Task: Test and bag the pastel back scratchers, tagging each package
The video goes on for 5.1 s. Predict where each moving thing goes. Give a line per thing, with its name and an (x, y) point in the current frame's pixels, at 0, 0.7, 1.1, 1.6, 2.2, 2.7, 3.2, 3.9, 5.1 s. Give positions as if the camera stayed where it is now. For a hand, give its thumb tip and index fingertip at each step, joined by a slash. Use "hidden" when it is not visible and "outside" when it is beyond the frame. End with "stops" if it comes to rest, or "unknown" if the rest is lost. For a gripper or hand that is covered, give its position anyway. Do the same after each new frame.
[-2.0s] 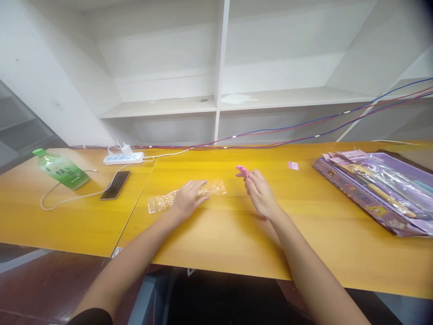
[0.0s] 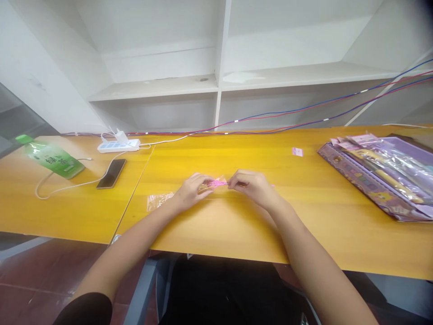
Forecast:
pink back scratcher: (229, 184) (227, 189) (226, 189) (227, 188) (228, 188) (227, 188) (225, 190) (217, 191) (212, 192)
left hand: (213, 191)/(215, 182) (216, 197)/(218, 184) (212, 192)/(211, 185) (210, 193)/(212, 183) (201, 197)/(202, 191) (207, 196)/(207, 191) (209, 192)/(205, 191) (208, 189)/(207, 190) (212, 198)/(214, 190)
right hand: (230, 184)/(231, 190) (228, 188)/(229, 195) (230, 193)/(230, 187) (236, 190)/(236, 191) (240, 187)/(238, 189) (237, 187)/(236, 190) (234, 189)/(233, 191) (224, 192)/(225, 192) (229, 195)/(223, 194)

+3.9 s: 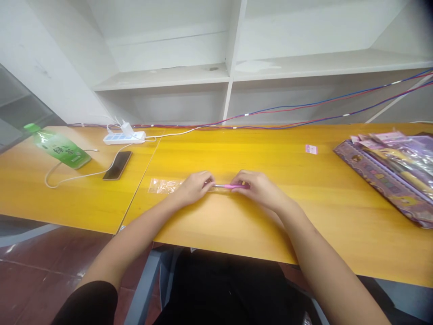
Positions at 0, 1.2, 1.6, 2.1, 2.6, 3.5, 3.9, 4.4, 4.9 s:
pink back scratcher: (224, 186) (219, 187) (218, 187) (218, 183) (214, 184) (210, 187) (210, 190) (210, 192) (206, 192)
left hand: (215, 184)/(213, 185) (218, 193)/(220, 185) (214, 201)/(218, 180) (212, 189)/(209, 184) (214, 184)/(214, 185) (215, 180)/(212, 182) (216, 184)/(214, 185) (218, 189)/(218, 189) (217, 188)/(217, 189)
right hand: (232, 188)/(232, 187) (237, 190)/(230, 189) (234, 190)/(229, 190) (238, 183)/(238, 182) (235, 185)/(234, 185) (237, 186)/(230, 186) (238, 189)/(234, 189) (235, 191)/(233, 191) (234, 200)/(231, 197)

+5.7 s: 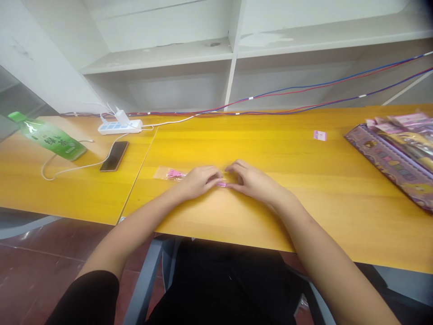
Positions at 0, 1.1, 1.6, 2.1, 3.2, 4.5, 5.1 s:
pink back scratcher: (196, 179) (220, 212) (218, 210) (219, 209) (218, 211) (209, 159) (194, 191)
clear plastic sleeve: (191, 178) (217, 223) (217, 221) (217, 221) (215, 220) (207, 157) (197, 185)
left hand: (222, 182)/(221, 182) (227, 180)/(221, 172) (221, 171)/(220, 167) (219, 169)/(222, 171) (224, 174)/(215, 165) (189, 140)/(198, 141) (200, 152)/(201, 155)
right hand: (227, 184)/(227, 177) (222, 166)/(227, 167) (223, 169)/(225, 169) (228, 169)/(226, 171) (219, 172)/(222, 174) (232, 178)/(238, 174) (308, 134)/(322, 129)

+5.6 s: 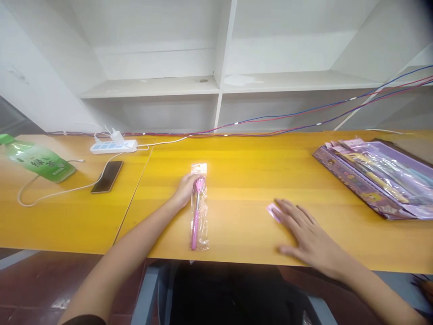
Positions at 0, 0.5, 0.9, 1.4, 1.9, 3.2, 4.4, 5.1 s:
pink back scratcher: (196, 217) (198, 223) (197, 224) (201, 231) (203, 234) (213, 244) stops
clear plastic sleeve: (198, 211) (201, 218) (200, 219) (203, 230) (206, 232) (215, 239) stops
small pink paper tag: (275, 212) (298, 244) (234, 167) (230, 179) (219, 191) (229, 181) (228, 178) (226, 182)
right hand: (278, 238)/(271, 207) (305, 248)/(292, 240) (233, 171)/(226, 166) (230, 178)/(223, 173) (219, 194)/(221, 199) (223, 186)/(225, 186) (226, 180)/(226, 178) (226, 181)/(225, 180)

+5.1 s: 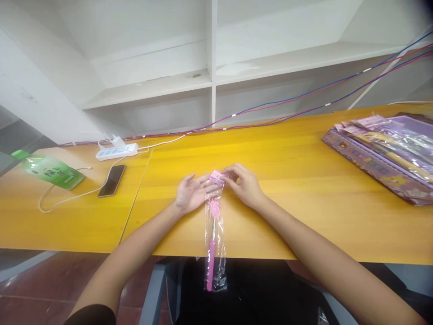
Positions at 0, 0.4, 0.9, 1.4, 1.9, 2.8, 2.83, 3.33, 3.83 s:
small pink paper tag: (217, 178) (217, 179) (214, 187) stops
left hand: (197, 173)/(217, 173) (197, 173)/(217, 174) (198, 173)/(217, 173) (208, 181)/(217, 170) (215, 185)/(215, 176) (214, 186)/(217, 185) (214, 186)/(217, 186) (217, 187)/(202, 192) (214, 185)/(204, 189)
right hand: (223, 177)/(222, 175) (223, 177)/(221, 176) (222, 183)/(215, 181) (221, 180)/(220, 170) (221, 182)/(217, 183) (218, 183)/(222, 191) (218, 183)/(221, 191) (217, 184)/(220, 191) (214, 188)/(220, 192)

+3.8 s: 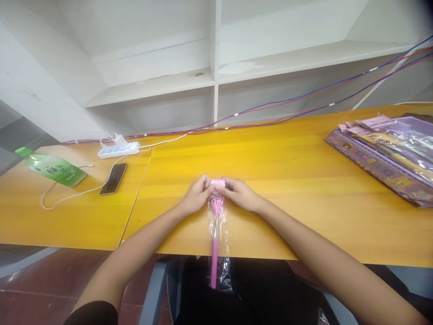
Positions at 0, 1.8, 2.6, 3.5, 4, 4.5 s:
pink back scratcher: (216, 240) hidden (417, 150) hidden hidden hidden
clear plastic sleeve: (219, 237) hidden (413, 146) hidden hidden hidden
left hand: (215, 184)/(205, 188) (209, 183)/(212, 183) (179, 171)/(182, 165) (124, 177)/(112, 176) unknown

